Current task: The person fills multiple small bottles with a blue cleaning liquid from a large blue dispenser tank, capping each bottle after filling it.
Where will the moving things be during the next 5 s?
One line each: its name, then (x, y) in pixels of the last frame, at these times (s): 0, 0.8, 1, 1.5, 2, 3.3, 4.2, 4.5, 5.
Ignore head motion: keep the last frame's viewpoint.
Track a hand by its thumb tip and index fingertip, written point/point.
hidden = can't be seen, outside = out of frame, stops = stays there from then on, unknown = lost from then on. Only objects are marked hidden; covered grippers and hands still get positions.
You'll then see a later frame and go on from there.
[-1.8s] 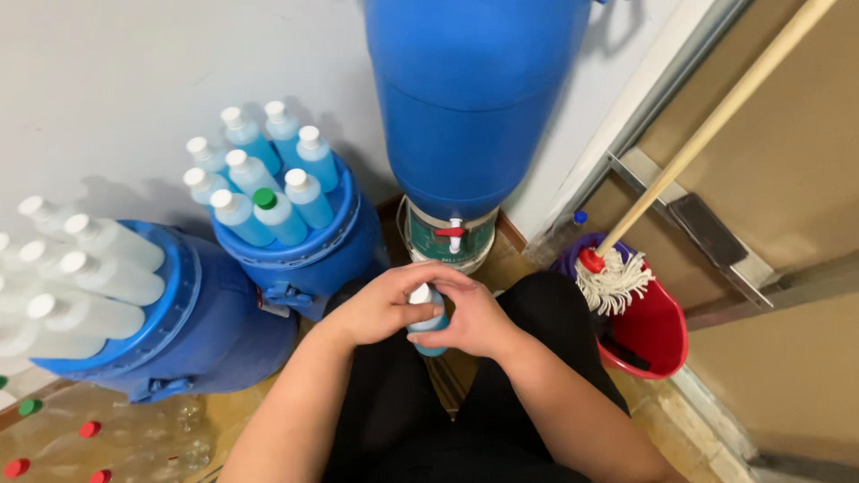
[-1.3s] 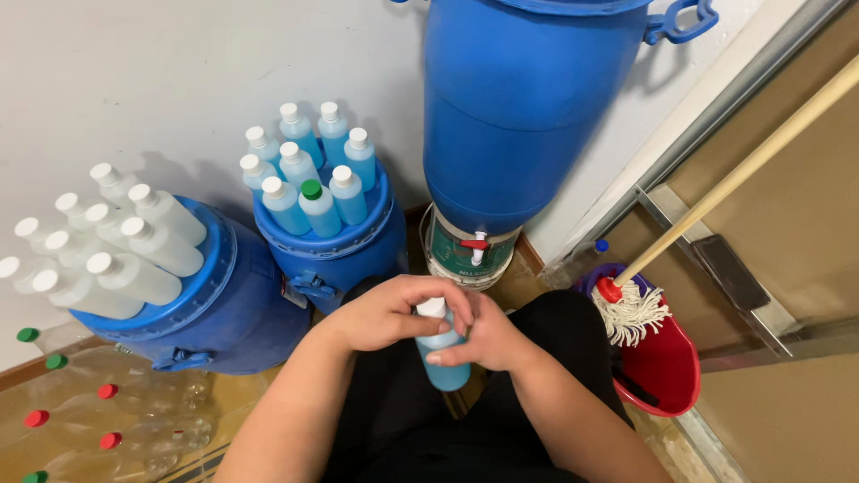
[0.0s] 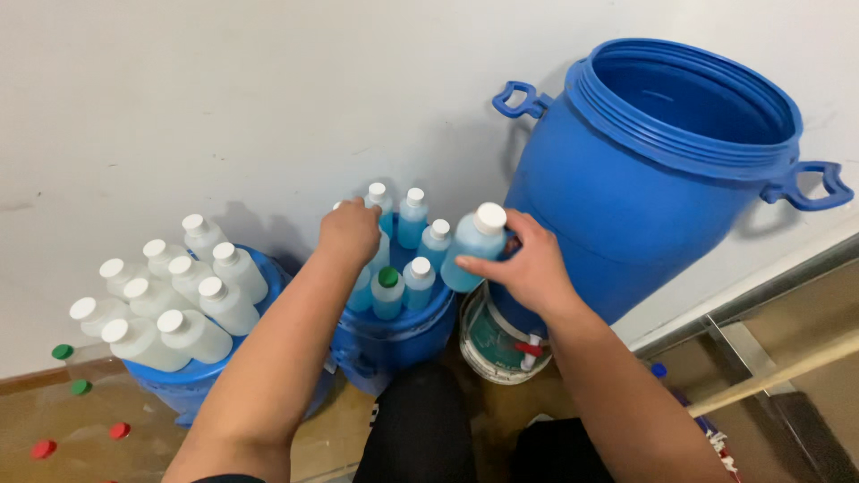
small translucent plastic bottle: (472, 252) (391, 250) (391, 243) stops
white screw cap: (491, 216) (391, 230) (393, 220) stops
small translucent plastic bottle: (377, 251) (328, 289) (370, 317) (496, 401) (535, 401) (511, 386) stops
white screw cap: hidden (274, 298) (327, 313) (488, 371) (546, 367) hidden hidden hidden hidden
left hand: (370, 223)/(375, 220) (285, 312)/(284, 283) (330, 324)/(337, 292) (532, 364)/(485, 354) (559, 365)/(580, 362) (507, 389)/(502, 374) (514, 385)/(510, 372) stops
right hand: (458, 267)/(486, 224) (389, 257)/(392, 226) (388, 225)/(394, 199) (482, 431)/(499, 367) (525, 414)/(549, 379) (500, 361)/(536, 368) (522, 346)/(548, 374) stops

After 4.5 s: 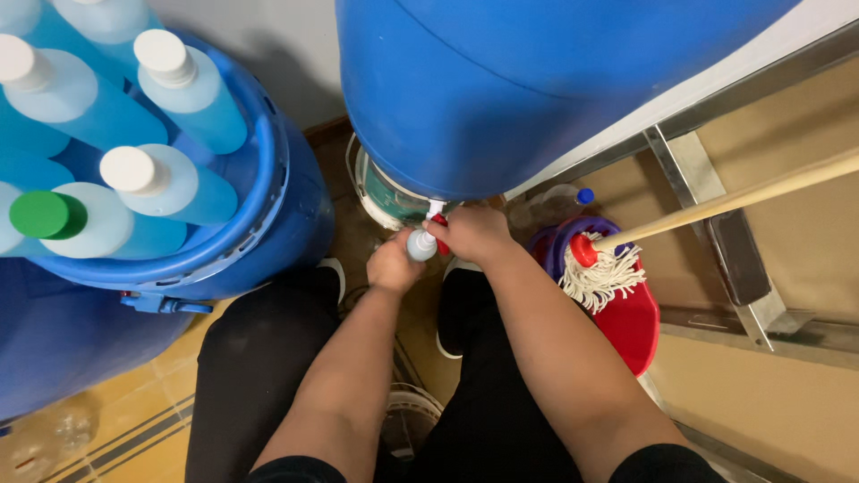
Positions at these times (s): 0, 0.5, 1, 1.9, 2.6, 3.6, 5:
left hand: (422, 259)/(416, 240) (427, 260)/(416, 240) (428, 260)/(418, 238) (428, 264)/(421, 236) (432, 263)/(423, 235) (439, 263)/(423, 235) (432, 256)/(423, 231)

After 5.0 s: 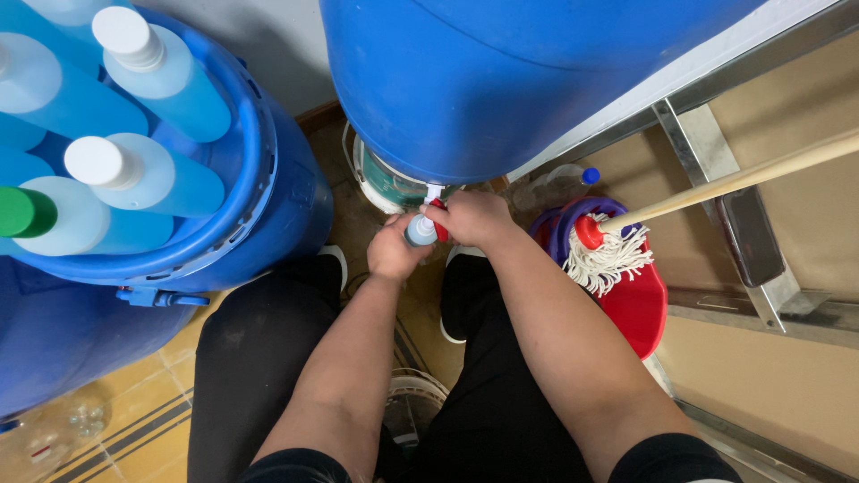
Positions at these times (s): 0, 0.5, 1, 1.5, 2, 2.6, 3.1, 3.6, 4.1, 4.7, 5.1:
small translucent plastic bottle: (420, 231) (420, 232) (420, 232) (417, 233) (416, 235) (428, 307) outside outside outside outside outside
red tap handle: (439, 217) (438, 218) (438, 218) (428, 224) (421, 218) (430, 213) stops
left hand: (433, 243)/(424, 217) (433, 245)/(423, 219) (433, 245)/(422, 219) (429, 250)/(422, 219) (429, 249)/(419, 223) (443, 330)/(415, 265) outside/(422, 466) outside outside outside outside
right hand: (418, 208)/(454, 237) (420, 208)/(453, 229) (421, 210)/(450, 241) (427, 201)/(424, 238) (432, 197)/(427, 243) (404, 337)/(427, 271) outside/(376, 406) outside/(347, 480) outside outside outside

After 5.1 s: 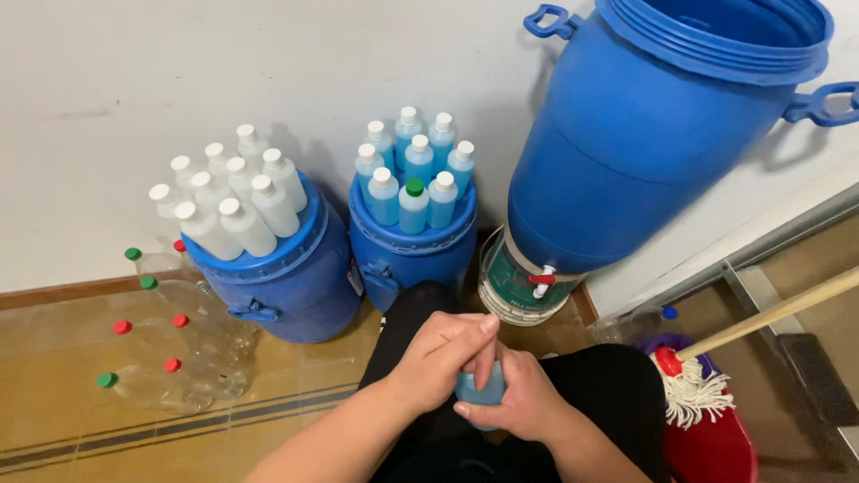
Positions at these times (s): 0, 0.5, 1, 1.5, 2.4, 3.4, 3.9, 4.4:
small translucent plastic bottle: (479, 385) (430, 163) (404, 144) (407, 173) stops
white screw cap: (460, 233) (405, 128) (400, 110) (405, 154) (412, 159) stops
small translucent plastic bottle: (286, 182) (286, 182) (286, 182) (286, 182) (289, 187) (574, 328) (555, 306) (518, 317)
white screw cap: (272, 157) (272, 157) (272, 157) (272, 157) hidden (587, 290) hidden hidden
left hand: (495, 321)/(481, 387) (426, 143)/(412, 130) (411, 126)/(395, 124) (415, 168)/(401, 161) (294, 168)/(277, 157) (596, 302)/(622, 286) (575, 321)/(558, 301) (522, 327)/(511, 312)
right hand: (457, 407)/(466, 369) (493, 288)/(511, 244) (515, 264)/(523, 235) (503, 265)/(508, 245) (492, 276)/(490, 259) (550, 339)/(582, 309) (539, 322)/(569, 295) (536, 269)/(540, 304)

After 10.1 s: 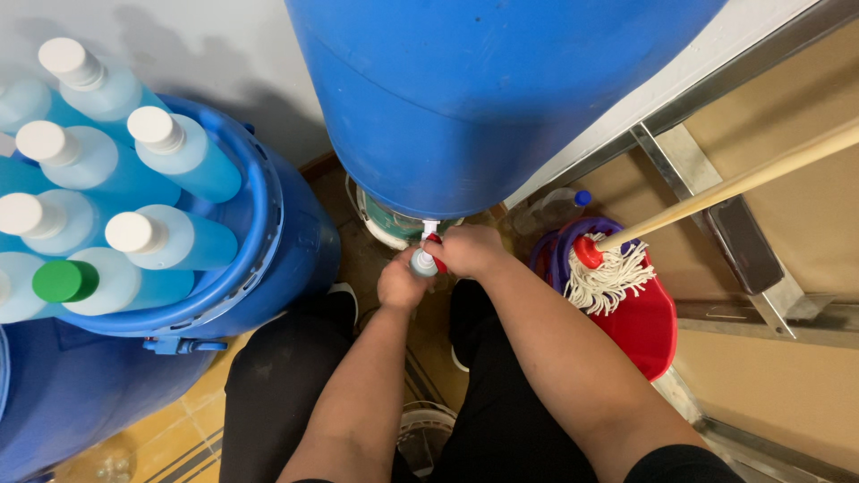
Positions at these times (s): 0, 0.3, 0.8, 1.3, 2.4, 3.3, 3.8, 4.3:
small translucent plastic bottle: (423, 263) (422, 263) (422, 263) (422, 262) hidden (406, 430) outside outside
red tap handle: (438, 251) (437, 250) (436, 250) (436, 250) (424, 248) (426, 267) stops
left hand: (430, 279)/(425, 254) (430, 278)/(425, 253) (432, 280)/(425, 252) (434, 280)/(425, 252) (426, 275)/(425, 267) (358, 464)/(332, 416) outside outside
right hand: (422, 242)/(456, 271) (421, 242)/(454, 267) (422, 242)/(451, 269) (422, 242)/(451, 265) (435, 229)/(408, 260) outside/(410, 379) outside outside

